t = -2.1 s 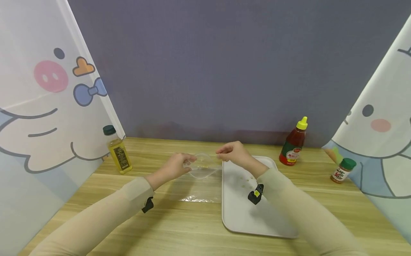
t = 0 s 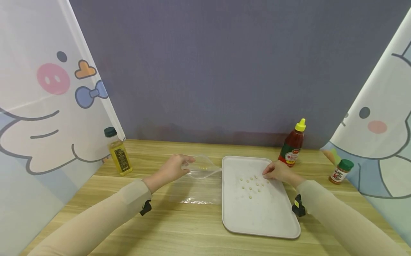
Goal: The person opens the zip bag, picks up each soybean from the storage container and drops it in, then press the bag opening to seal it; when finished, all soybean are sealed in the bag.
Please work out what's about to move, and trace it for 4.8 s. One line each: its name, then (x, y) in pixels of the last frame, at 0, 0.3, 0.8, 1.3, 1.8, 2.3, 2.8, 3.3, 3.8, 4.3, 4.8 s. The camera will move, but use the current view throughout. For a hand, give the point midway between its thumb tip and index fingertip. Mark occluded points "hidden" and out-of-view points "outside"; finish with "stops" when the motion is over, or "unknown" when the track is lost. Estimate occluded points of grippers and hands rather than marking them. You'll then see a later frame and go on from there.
soybean: (263, 176) (265, 173) (252, 159) (227, 158) (203, 160) hidden hidden hidden hidden hidden hidden
soybean: (255, 177) (255, 177) (255, 177) (255, 177) (255, 177) (255, 177) (255, 177) (255, 177) (255, 177) (255, 176) (249, 160)
right hand: (266, 179) (267, 174) (254, 161) (227, 160) (203, 163) (216, 160) (237, 163) (252, 172) (258, 180) (258, 179) (250, 164)

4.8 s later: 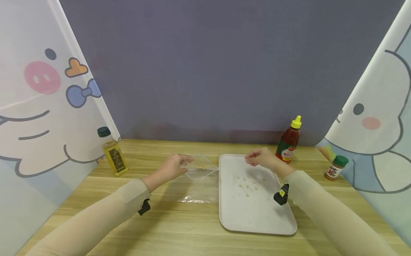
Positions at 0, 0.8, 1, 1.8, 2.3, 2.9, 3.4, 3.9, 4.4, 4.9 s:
soybean: (245, 159) (213, 156) (206, 158) hidden hidden hidden hidden hidden hidden hidden
soybean: (264, 180) (264, 180) (264, 180) (264, 180) (264, 180) (264, 180) (264, 180) (263, 181) (260, 175) (242, 163)
right hand: (247, 162) (213, 159) (206, 162) (219, 161) (243, 164) (265, 176) (267, 184) (266, 184) (262, 178) (243, 166)

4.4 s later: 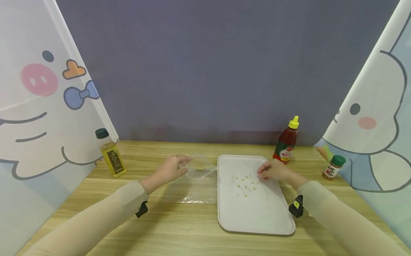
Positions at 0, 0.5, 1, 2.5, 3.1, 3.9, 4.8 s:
soybean: (258, 175) (241, 163) (217, 158) hidden hidden hidden hidden
soybean: (246, 177) (246, 177) (246, 177) (246, 177) (246, 177) (247, 174) (222, 152)
right hand: (260, 178) (241, 166) (216, 161) (237, 164) (248, 177) (248, 176) (222, 154)

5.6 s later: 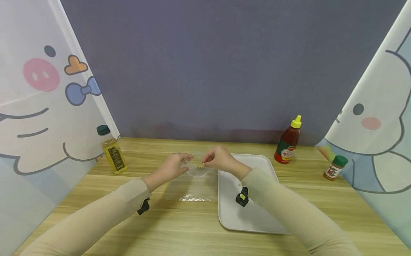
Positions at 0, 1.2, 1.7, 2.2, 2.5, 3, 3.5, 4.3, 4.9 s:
soybean: (244, 178) (244, 178) (244, 178) (244, 178) (244, 175) (242, 158) (227, 149) (206, 156) hidden
right hand: (202, 167) (241, 166) (247, 179) (244, 182) (246, 179) (243, 162) (227, 151) (205, 160) (228, 164)

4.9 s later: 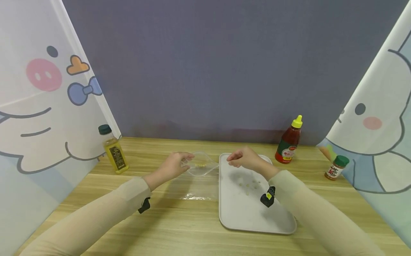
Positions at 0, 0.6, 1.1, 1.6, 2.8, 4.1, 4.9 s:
soybean: (238, 176) (238, 176) (238, 176) (239, 173) (205, 158) hidden hidden
right hand: (229, 164) (239, 178) (239, 181) (240, 175) (204, 162) (247, 167) (262, 186)

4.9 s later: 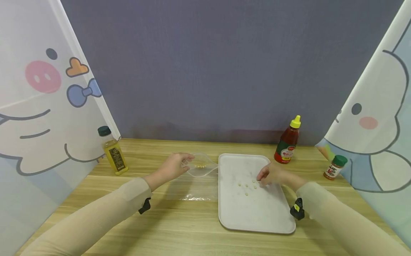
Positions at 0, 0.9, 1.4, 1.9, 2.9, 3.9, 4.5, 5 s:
soybean: (259, 181) (259, 178) (248, 161) (224, 156) (205, 162) hidden hidden hidden
right hand: (261, 186) (261, 182) (249, 165) (224, 158) (203, 165) (242, 166) (255, 183) (255, 186)

